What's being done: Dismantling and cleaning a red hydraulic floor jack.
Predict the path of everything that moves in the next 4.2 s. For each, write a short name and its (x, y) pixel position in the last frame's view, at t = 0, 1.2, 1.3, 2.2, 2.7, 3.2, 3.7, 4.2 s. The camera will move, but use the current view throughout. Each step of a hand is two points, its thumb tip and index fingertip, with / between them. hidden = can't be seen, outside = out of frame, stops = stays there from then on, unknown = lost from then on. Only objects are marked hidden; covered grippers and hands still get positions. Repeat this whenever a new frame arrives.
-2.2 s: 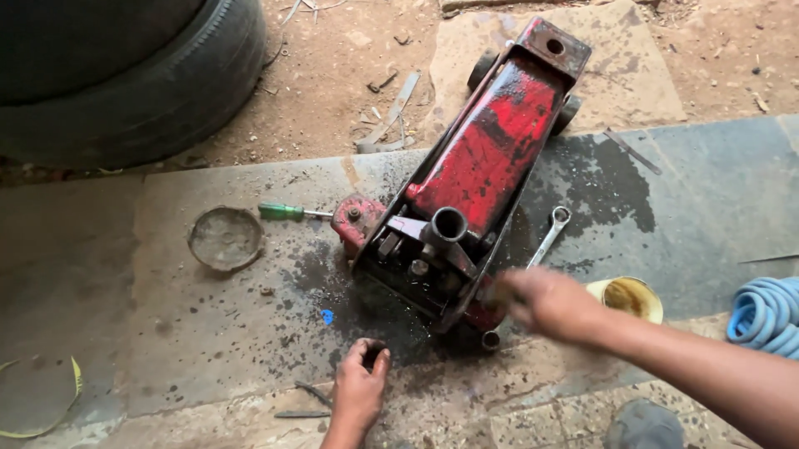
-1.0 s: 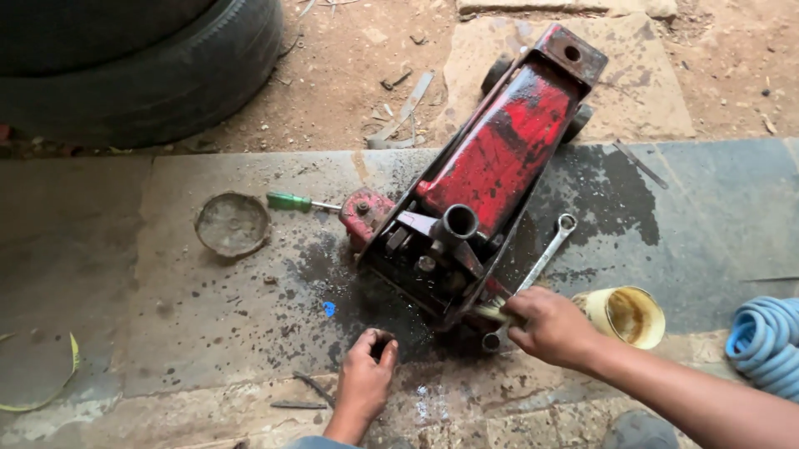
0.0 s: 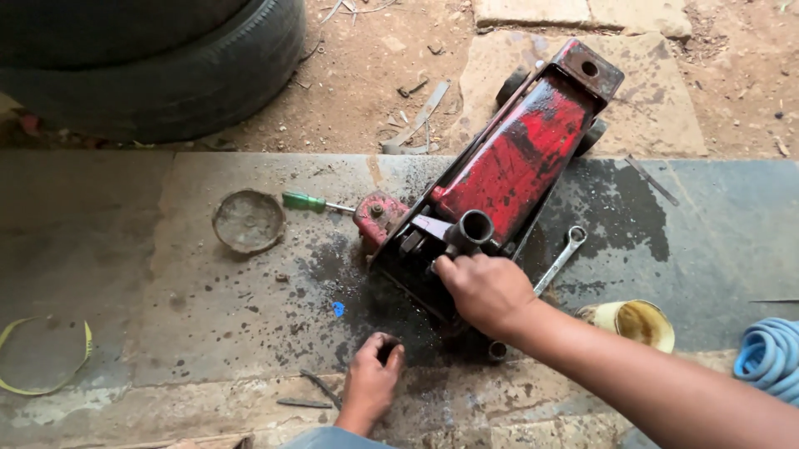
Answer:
red hydraulic floor jack: (496, 191) (496, 191) (496, 191) (496, 191) (496, 191) (527, 166) (517, 154) (511, 171)
small worn cleaning brush: hidden hidden hidden (640, 255) (706, 300) (714, 305) (723, 311) (723, 311)
stained pale yellow plastic container: (630, 326) (630, 326) (630, 326) (630, 326) (630, 326) (671, 289) (691, 259) hidden
left hand: (400, 347)/(394, 345) (381, 342)/(376, 339) (373, 341)/(370, 340) (369, 340)/(365, 338) (355, 243)/(349, 238) (465, 211)/(441, 185) (480, 193)/(462, 202) (506, 188)/(482, 188)
right hand: (455, 279)/(453, 273) (397, 329)/(404, 324) (424, 361)/(433, 360) (643, 269)/(637, 238) (706, 295)/(696, 281) (672, 289)/(663, 281) (703, 253)/(699, 256) (561, 40)/(577, 23)

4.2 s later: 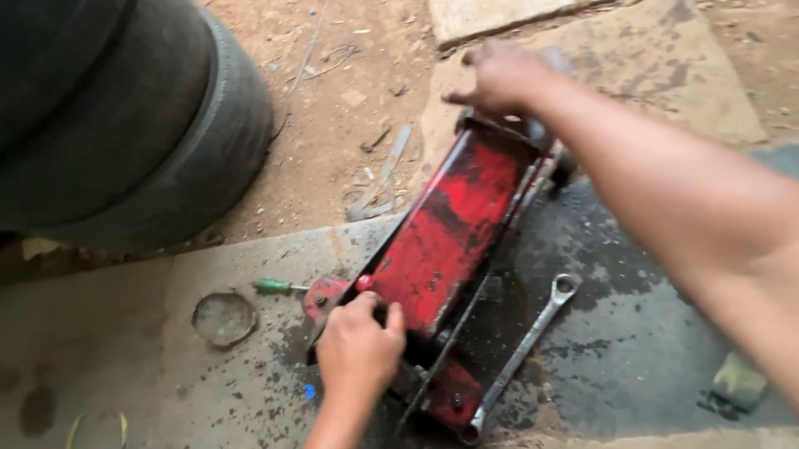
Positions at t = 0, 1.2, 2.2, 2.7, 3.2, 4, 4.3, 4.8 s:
red hydraulic floor jack: (431, 256) (474, 294) (500, 315) (511, 333) (546, 378) (600, 425) (592, 422) (581, 429)
left hand: (395, 305)/(377, 305) (402, 329)/(389, 328) (502, 361)/(449, 328) (541, 394)/(468, 338) outside/(522, 410) (421, 371)/(366, 341) (437, 328)/(380, 319) (406, 315)/(407, 311)
right hand: (445, 101)/(470, 63) (526, 160)/(554, 152) (415, 293)/(443, 291) (439, 311)/(452, 306) (446, 334)/(481, 327) (491, 344)/(533, 340) (507, 351)/(541, 341) (504, 354)/(545, 343)

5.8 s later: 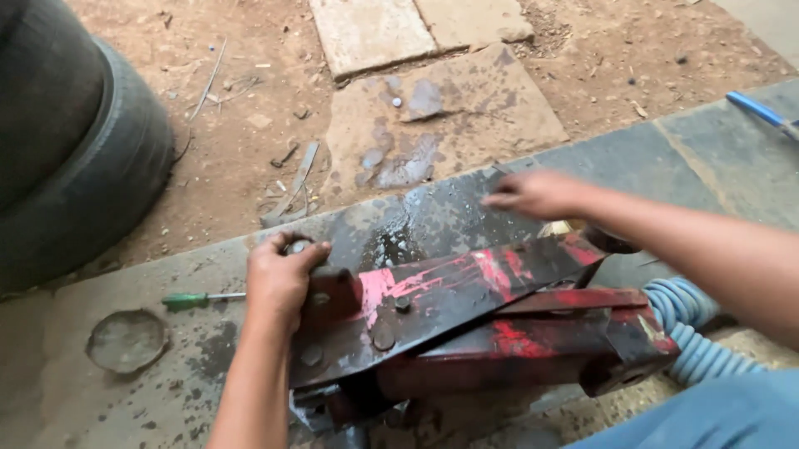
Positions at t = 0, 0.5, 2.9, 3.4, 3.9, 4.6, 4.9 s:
red hydraulic floor jack: (468, 324) (474, 344) (540, 369) (538, 325) (537, 257) (500, 308) (495, 304)
left hand: (329, 247)/(319, 244) (329, 279)/(316, 272) (397, 243)/(386, 245) (405, 252)/(391, 252) (407, 253)/(392, 254) (399, 247)/(387, 250) (400, 248)/(388, 252)
right hand: (485, 204)/(498, 201) (615, 212)/(616, 232) (743, 208)/(727, 241) unknown

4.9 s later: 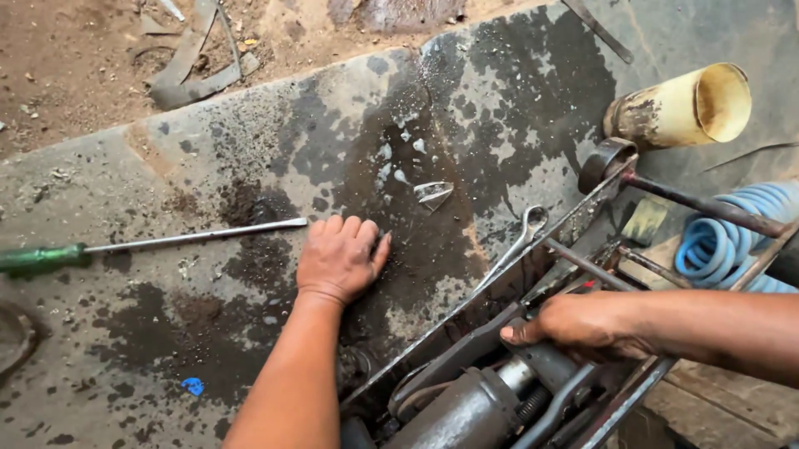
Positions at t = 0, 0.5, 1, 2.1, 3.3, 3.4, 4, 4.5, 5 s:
red hydraulic floor jack: (556, 349) (557, 350) (561, 351) (544, 302) (558, 345) stops
right hand: (504, 334)/(511, 359) (505, 341)/(521, 362) (515, 361)/(536, 372) (537, 346)/(544, 335) (511, 342)/(512, 356) (512, 342)/(513, 354) (505, 343)/(508, 359) (505, 344)/(505, 354) (511, 336)/(503, 350)

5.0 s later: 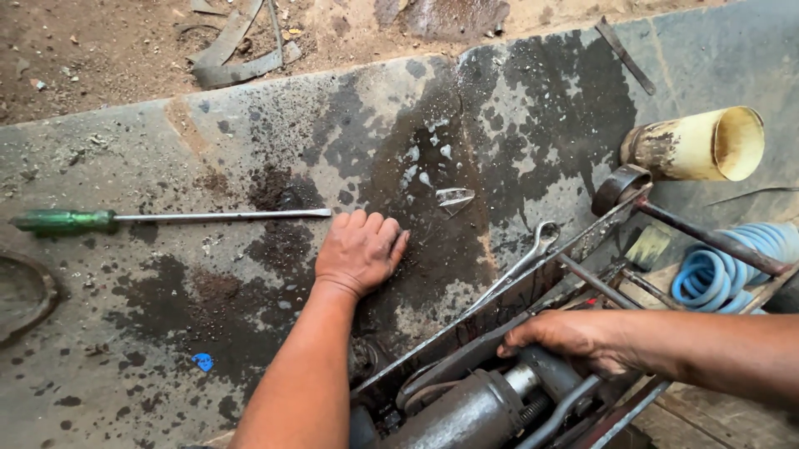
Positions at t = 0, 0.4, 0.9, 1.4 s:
left hand: (405, 235)/(388, 236) (404, 233)/(387, 235) (403, 229)/(385, 232) (608, 379)/(562, 363)
right hand: (511, 345)/(501, 358) (503, 345)/(498, 361) (639, 285)/(645, 270) (672, 270)/(669, 269)

